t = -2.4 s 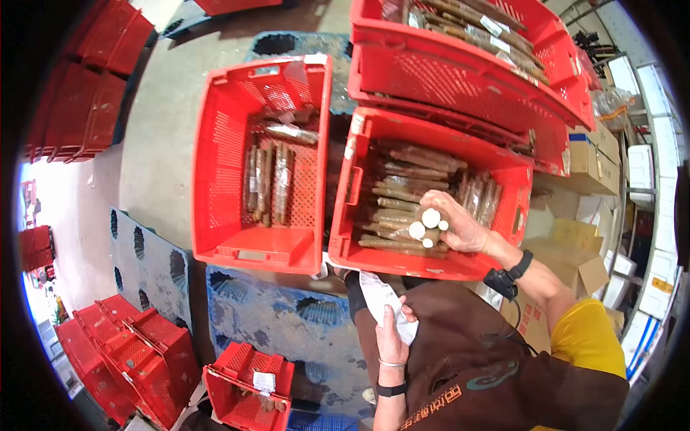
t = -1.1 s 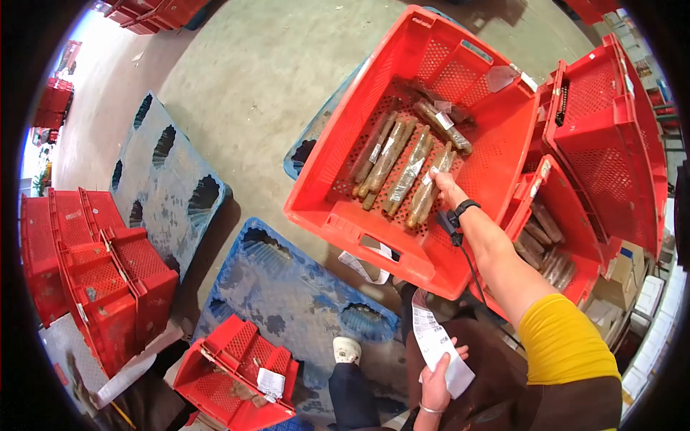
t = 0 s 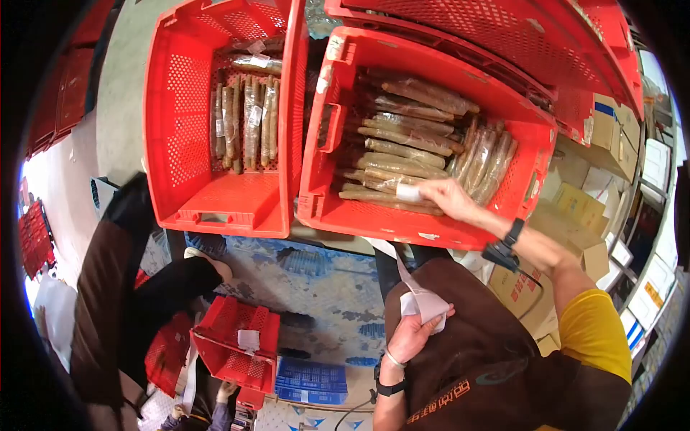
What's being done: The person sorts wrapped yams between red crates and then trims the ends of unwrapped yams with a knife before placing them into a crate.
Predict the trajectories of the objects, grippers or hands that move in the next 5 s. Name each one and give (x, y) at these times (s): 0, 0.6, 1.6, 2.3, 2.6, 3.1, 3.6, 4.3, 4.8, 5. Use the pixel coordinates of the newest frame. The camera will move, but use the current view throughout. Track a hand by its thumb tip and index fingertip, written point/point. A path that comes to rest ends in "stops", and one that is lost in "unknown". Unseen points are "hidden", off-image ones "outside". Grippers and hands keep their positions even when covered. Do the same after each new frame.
white label strip: (423, 302) (422, 296) (400, 292) (397, 296) (402, 296) (399, 298) (392, 298) (373, 317) (379, 310) (381, 304)
wrapped yam bundle: (388, 187) (388, 187) (375, 186) (412, 172) (395, 185) (382, 182) (391, 185) (385, 304) (427, 309) (429, 296)
left hand: (440, 318)/(451, 307) (443, 311)/(451, 299) (422, 307)/(426, 294) (416, 309)/(422, 297) (423, 308)/(426, 294) (421, 308)/(424, 294) (413, 310)/(417, 298) (421, 320)/(409, 303) (434, 332)/(419, 312) (438, 324)/(423, 303)
right hand: (423, 192)/(416, 191) (413, 199)/(399, 181) (374, 178)/(374, 167) (402, 147)/(405, 134) (394, 179)/(392, 164) (409, 200)/(404, 170) (425, 209)/(417, 176) (448, 350)/(404, 302) (433, 341)/(402, 288) (429, 338)/(405, 281)

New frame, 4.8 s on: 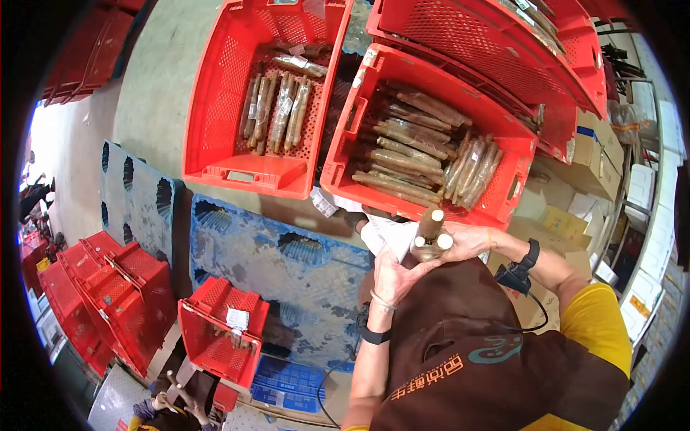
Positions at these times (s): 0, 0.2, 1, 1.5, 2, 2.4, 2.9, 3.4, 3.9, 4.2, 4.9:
white label strip: (390, 237) (392, 234) (153, 383) (197, 282) (235, 242) (231, 226) (245, 206) (370, 244) (399, 244) (397, 245) (382, 247)
wrapped yam bundle: (429, 237) (431, 228) (439, 208) (385, 182) (273, 99) (313, 114) (307, 109) stops
left hand: (435, 259)/(423, 239) (438, 254)/(425, 235) outside (162, 312)/(160, 293) (225, 241)/(233, 232) (232, 229)/(237, 222) (258, 219)/(266, 216) (390, 273)/(396, 269) (408, 264)/(412, 253) (400, 257)/(398, 237) (385, 259)/(388, 239)
right hand: (434, 270)/(409, 223) (431, 266)/(411, 218) (457, 175)/(425, 192) (430, 153)/(390, 161) (264, 99)/(269, 105) (304, 117)/(309, 119) (255, 212)/(245, 203) (402, 178)/(393, 180) (409, 170)/(404, 155) (400, 178)/(406, 164) (406, 180)/(409, 162)

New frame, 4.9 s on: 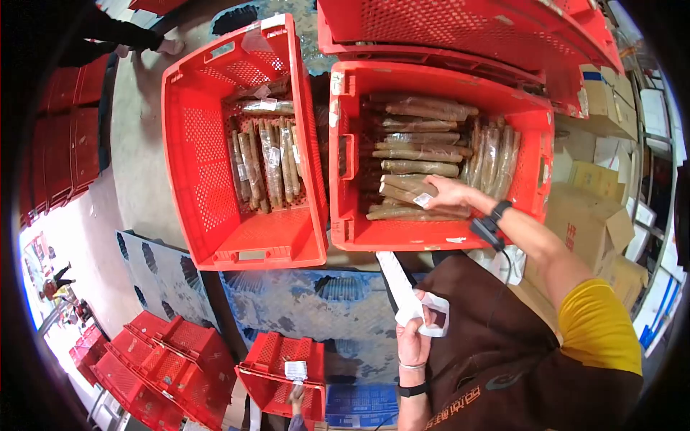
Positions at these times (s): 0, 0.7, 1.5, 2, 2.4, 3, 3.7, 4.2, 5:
white label strip: (415, 305) (434, 302) (243, 383) (287, 304) (284, 304) (281, 303) (402, 288) (420, 278) (430, 279)
wrapped yam bundle: (415, 194) (473, 194) (391, 208) (275, 160) (267, 167) stops
left hand: (421, 318)/(420, 293) (446, 307)/(448, 292) (218, 422)/(208, 409) (293, 310)/(294, 296) (290, 310)/(294, 298) (290, 308)/(299, 296) (429, 301)/(433, 296) (440, 288)/(442, 280) (447, 293)/(454, 288)
right hand: (425, 209)/(422, 183) (481, 200)/(487, 160) (390, 173)/(361, 202) (251, 149)/(254, 154) (247, 163)/(252, 164) (214, 210)/(217, 208) (441, 298)/(420, 288) (424, 119)/(429, 97) (457, 290)/(442, 284)

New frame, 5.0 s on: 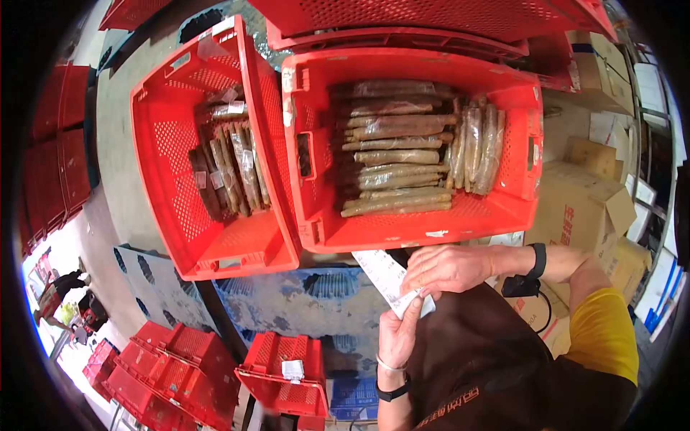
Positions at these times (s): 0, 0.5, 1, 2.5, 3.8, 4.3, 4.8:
white label strip: (397, 286) (403, 285) (400, 295) (266, 320) (372, 313) (419, 292) (433, 288)
wrapped yam bundle: (395, 127) (395, 127) (384, 130) (189, 204) (255, 166) stops
left hand: (417, 300)/(427, 293) (430, 303)/(433, 291) (425, 311)/(427, 297) (274, 331)/(285, 315) (392, 343)/(406, 333) (437, 325)/(441, 317) (453, 314)/(455, 303)
right hand: (426, 299)/(408, 292) (415, 143)/(396, 126) (402, 138)/(397, 120) (154, 189)/(166, 202) (410, 275)/(405, 274) (487, 156)/(503, 144) (482, 151)/(498, 145)

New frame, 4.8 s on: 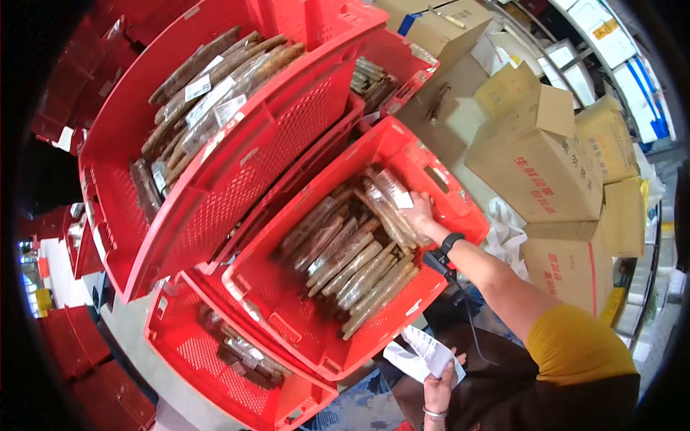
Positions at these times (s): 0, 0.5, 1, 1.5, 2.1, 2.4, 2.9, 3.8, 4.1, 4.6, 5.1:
white label strip: (425, 357) (423, 360) (391, 404) (370, 423) (389, 427) (381, 417) (405, 403) (463, 260) (475, 205) (493, 347) (527, 425)
wrapped yam bundle: (401, 203) (402, 210) (324, 362) (290, 394) (324, 363) (364, 378) (397, 392) (474, 230) (487, 181) (533, 304) (581, 386)
curved knife with wooden handle: (448, 18) (448, 18) (448, 18) (448, 18) (448, 18) (448, 18) (448, 18) (448, 18) (466, 39) (552, 255) (579, 369)
left hand: (453, 363)/(452, 352) (449, 367)/(447, 354) (403, 405)/(409, 391) (381, 424)/(383, 411) (383, 429)/(374, 412) (393, 409)/(369, 397) (435, 380)/(391, 367) unknown
right hand: (401, 212)/(410, 193) (396, 220)/(404, 202) (336, 337)/(314, 332) (303, 378)/(276, 374) (352, 383)/(326, 346) (409, 396)/(367, 363) (451, 401)/(406, 365) unknown

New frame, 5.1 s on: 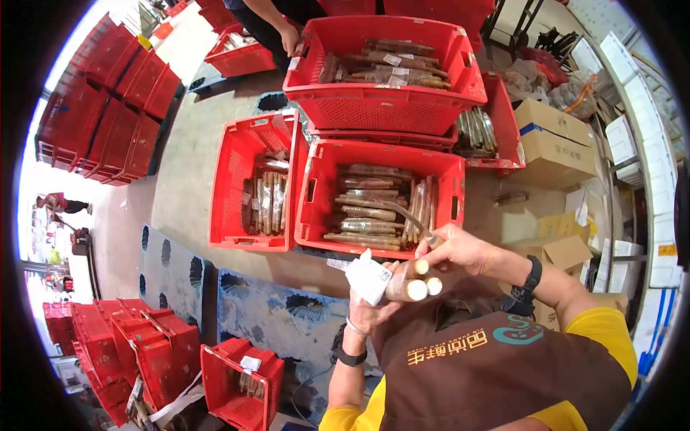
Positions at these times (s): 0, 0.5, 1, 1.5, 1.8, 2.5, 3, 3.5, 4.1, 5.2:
white label strip: (369, 278) (416, 280) (438, 284) (426, 291) (441, 281) (512, 242) (510, 238) (501, 242) (491, 240) (501, 220)
wrapped yam bundle: (413, 280) (456, 275) (469, 280) (456, 282) (469, 281) (524, 261) (524, 256) (518, 263) (509, 265) (509, 238)
curved knife with wooden handle: (418, 224) (497, 267) (527, 271) (522, 264) (526, 256) (587, 258) (587, 248) (582, 250) (577, 249) (562, 260)
left hand: (404, 296)/(393, 265) (466, 291)/(458, 265) (480, 306)/(475, 271) (472, 316)/(466, 274) (479, 313)/(478, 273) (522, 283)/(532, 253) (523, 283)/(528, 254) (515, 287)/(520, 257) (504, 285)/(513, 250) (516, 266)/(517, 240)
right hand: (419, 261)/(421, 256) (511, 273)/(491, 228) (544, 269)/(523, 238) (543, 259)/(517, 234) (548, 253)/(525, 228) (593, 261)/(590, 244) (593, 256)/(589, 237) (587, 257)/(585, 236) (584, 256)/(581, 240) (570, 264)/(570, 265)

